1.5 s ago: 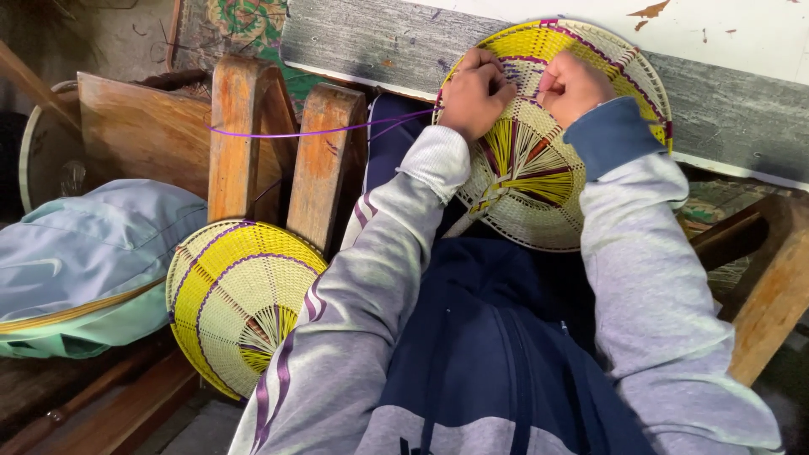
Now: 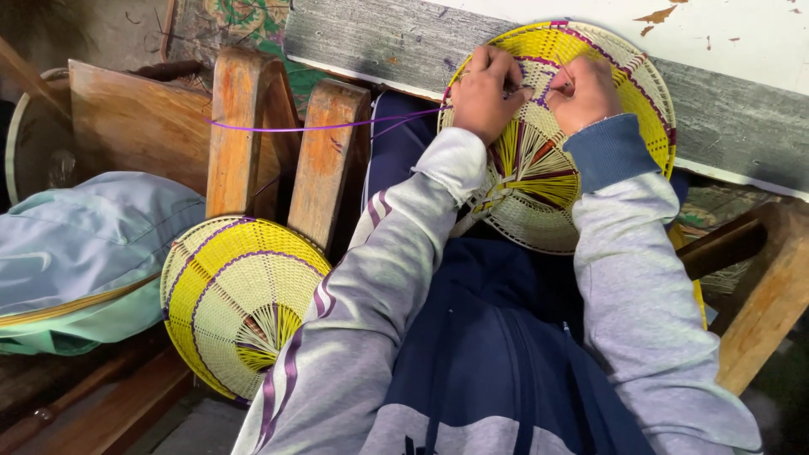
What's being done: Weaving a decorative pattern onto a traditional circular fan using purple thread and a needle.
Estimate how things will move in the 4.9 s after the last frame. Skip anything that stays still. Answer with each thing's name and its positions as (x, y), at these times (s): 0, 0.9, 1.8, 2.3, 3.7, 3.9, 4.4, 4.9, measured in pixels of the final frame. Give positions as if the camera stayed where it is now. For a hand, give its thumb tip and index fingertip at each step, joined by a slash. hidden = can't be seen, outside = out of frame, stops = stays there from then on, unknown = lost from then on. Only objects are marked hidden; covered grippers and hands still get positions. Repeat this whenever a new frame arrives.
round yellow and cream woven fan: (557, 136) (559, 135) (560, 136) (564, 136) (574, 152) (590, 153) (602, 170) (605, 178)
purple thread: (331, 126) (334, 124) (420, 87) (520, 96) (549, 120) (534, 136) (537, 163) (561, 171)
long thin needle: hidden hidden (664, 109) hidden (668, 125) (701, 163) (711, 216) (778, 255)
left hand: (532, 93)/(514, 84) (527, 123)/(519, 74) (523, 121)/(512, 47) (524, 119)/(512, 45) (516, 126)/(500, 40) (508, 111)/(514, 108) (519, 115)/(547, 136) (519, 121)/(545, 141)
right hand: (553, 92)/(558, 87) (567, 96)/(577, 103) (642, 116)/(651, 121) (547, 99)/(565, 102) (556, 117)/(578, 121) (559, 142)/(583, 141) (560, 181)/(581, 195) (627, 191)/(646, 201)

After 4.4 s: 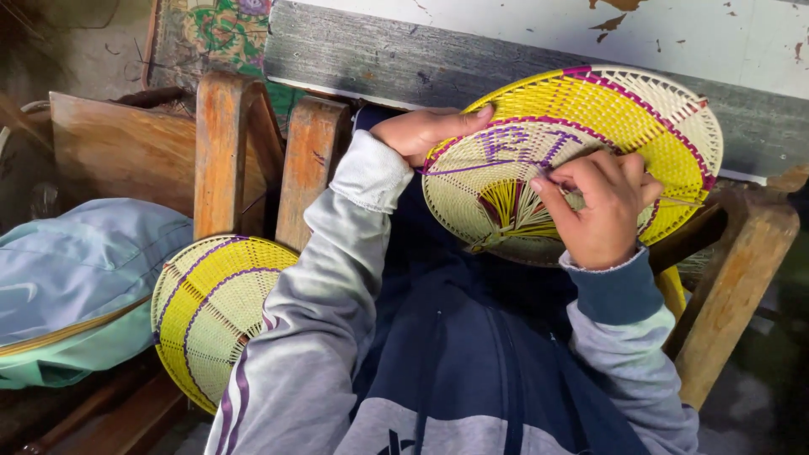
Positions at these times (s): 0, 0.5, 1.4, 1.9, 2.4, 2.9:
purple thread: (512, 162) (536, 169) (528, 172) stops
long thin needle: (675, 200) (739, 232) (672, 219) stops
right hand: (535, 177)/(556, 189) (598, 184)/(616, 192) (538, 174)/(561, 181) stops

